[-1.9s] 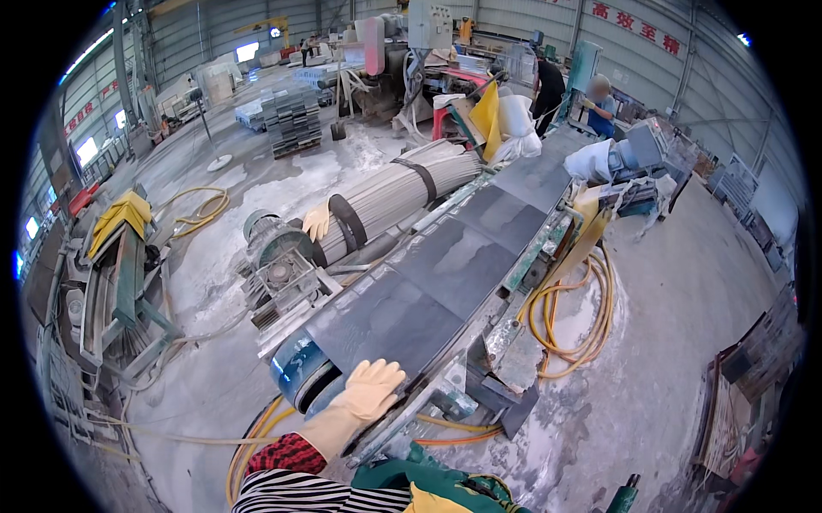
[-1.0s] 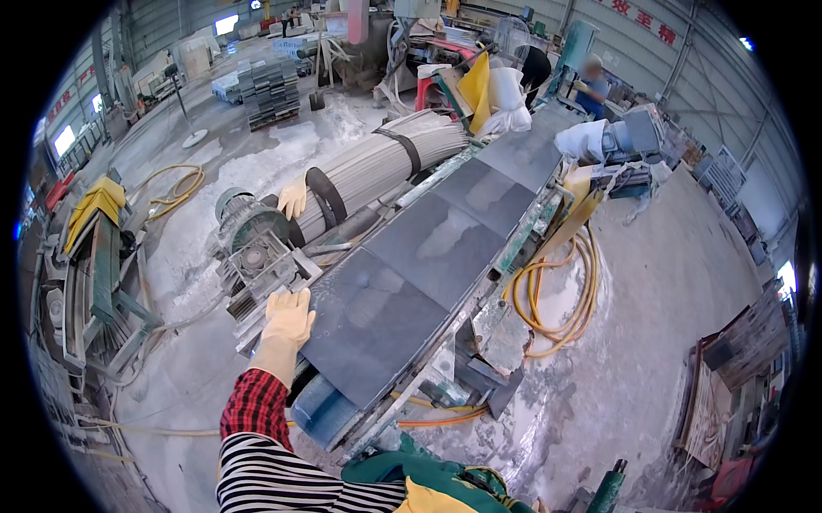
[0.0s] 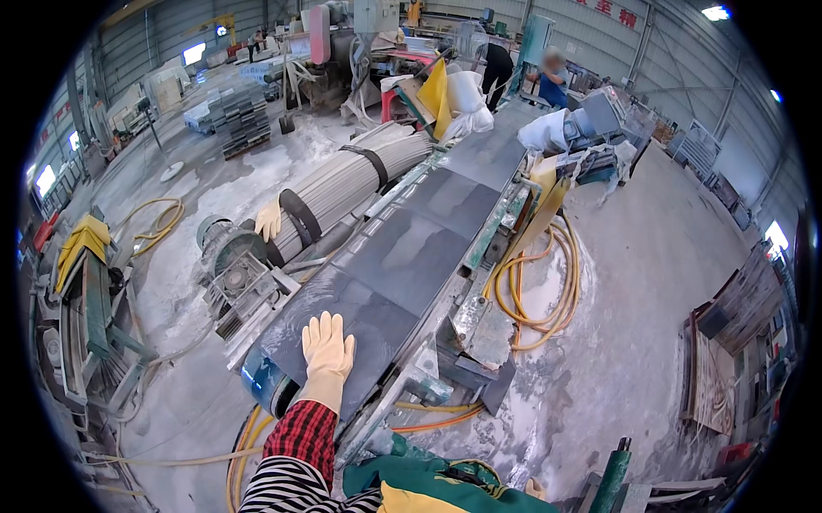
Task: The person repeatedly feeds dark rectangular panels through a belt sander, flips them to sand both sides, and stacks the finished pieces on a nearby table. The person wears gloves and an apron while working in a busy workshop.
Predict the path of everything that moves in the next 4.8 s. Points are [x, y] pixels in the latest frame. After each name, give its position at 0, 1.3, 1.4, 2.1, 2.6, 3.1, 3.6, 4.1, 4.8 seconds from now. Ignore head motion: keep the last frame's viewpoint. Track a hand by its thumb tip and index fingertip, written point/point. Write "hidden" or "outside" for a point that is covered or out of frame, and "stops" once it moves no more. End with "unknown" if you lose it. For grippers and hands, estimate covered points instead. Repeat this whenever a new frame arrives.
dark grey square panel: [344, 333] [344, 333] [344, 333] [344, 333] [344, 333] [344, 333] [335, 382] [342, 388] [516, 510]
left hand: [349, 339]/[335, 316] [356, 352]/[353, 329] [354, 350]/[345, 325] [349, 352]/[350, 331] [362, 323]/[356, 299] [295, 399]/[279, 374] [268, 389]/[285, 387] [281, 379]/[296, 370] [358, 437]/[381, 463]
right hand: [535, 467]/[536, 463] [526, 476]/[524, 474] [527, 478]/[525, 476] [533, 496]/[531, 495] [545, 512]/[543, 510] [534, 503]/[531, 502] [528, 488]/[528, 483] [527, 493]/[529, 485] [503, 491]/[489, 476]

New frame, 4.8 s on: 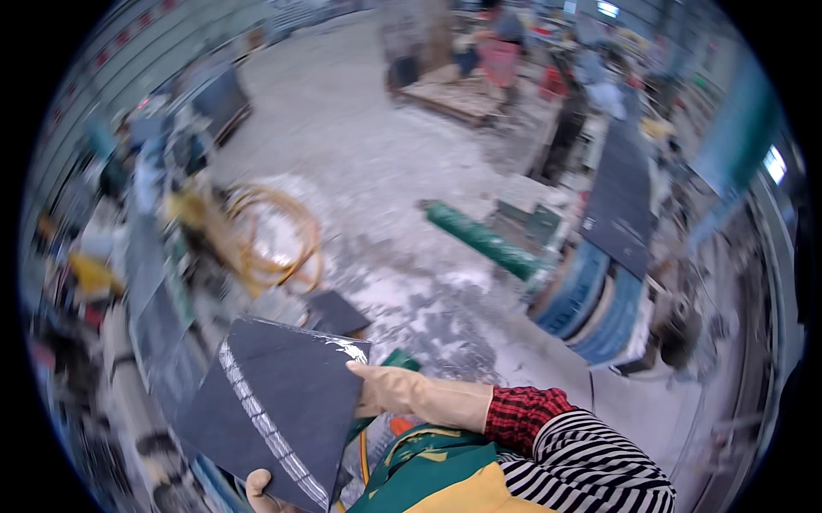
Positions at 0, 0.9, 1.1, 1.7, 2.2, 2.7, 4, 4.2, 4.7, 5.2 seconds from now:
dark grey square panel: [280, 404] [623, 318] [622, 313] [619, 285] [616, 281] [615, 279] [610, 284] stops
left hand: [259, 478]/[285, 470] [547, 308]/[541, 309] [545, 307]/[542, 303] [550, 285]/[552, 280] [545, 284]/[546, 279] [553, 282]/[551, 275] [395, 330]/[390, 329] [374, 351]/[372, 348] [292, 387]/[286, 380] [236, 437]/[222, 427]
right hand: [356, 374]/[340, 380] [600, 372]/[593, 362] [599, 366]/[595, 356] [596, 347]/[594, 340] [596, 344]/[594, 337] [591, 349]/[591, 347] [578, 315]/[556, 316] [561, 284]/[542, 285] [648, 349]/[640, 335] [602, 366]/[585, 360]

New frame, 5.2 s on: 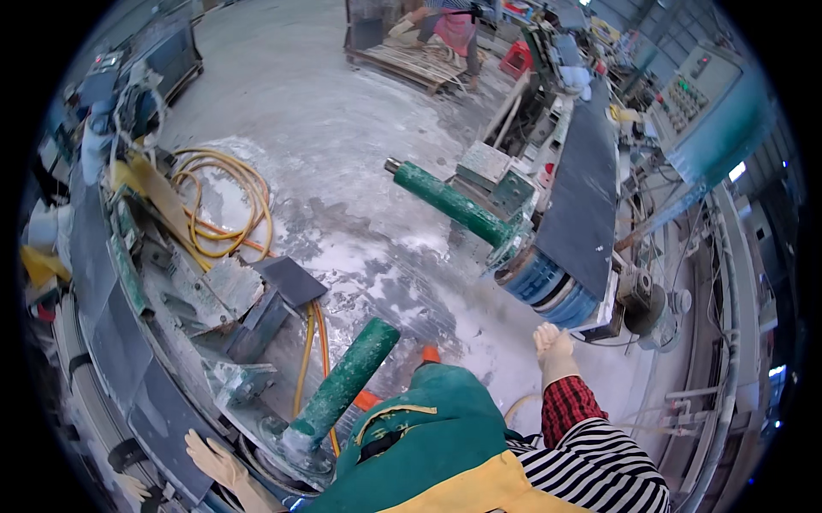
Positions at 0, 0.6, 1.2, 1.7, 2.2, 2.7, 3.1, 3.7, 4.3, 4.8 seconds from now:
left hand: [208, 440]/[191, 431] [229, 440]/[203, 435] [188, 390]/[166, 387] [188, 384]/[167, 381] [209, 484]/[191, 488] [195, 480]/[181, 486] [216, 506]/[201, 509] [208, 464]/[193, 475] [213, 469]/[198, 479] [215, 473]/[201, 482]
right hand: [568, 329]/[550, 324] [427, 226]/[411, 235] [448, 239]/[435, 247] [430, 251]/[421, 252] [392, 269]/[383, 262] unknown

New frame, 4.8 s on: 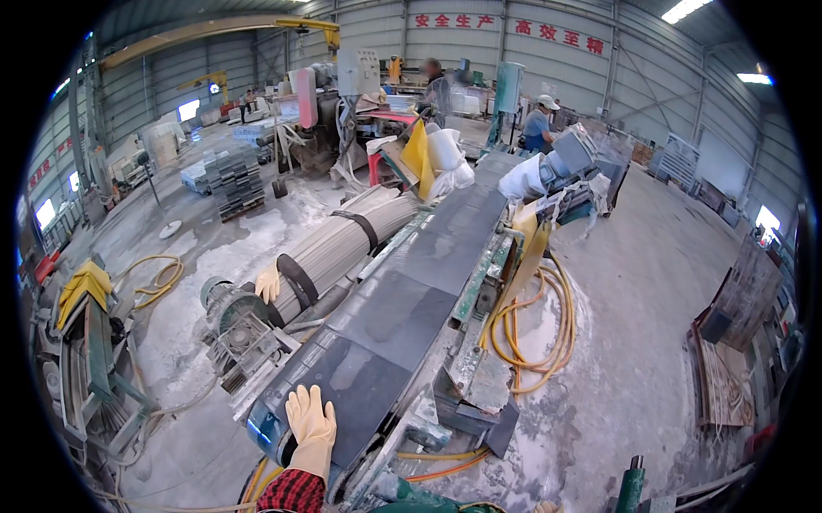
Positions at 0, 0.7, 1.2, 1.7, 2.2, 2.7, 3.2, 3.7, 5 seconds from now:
dark grey square panel: [343, 391] [343, 391] [343, 391] [343, 391] [343, 391] [343, 391] [323, 412] [338, 414] hidden

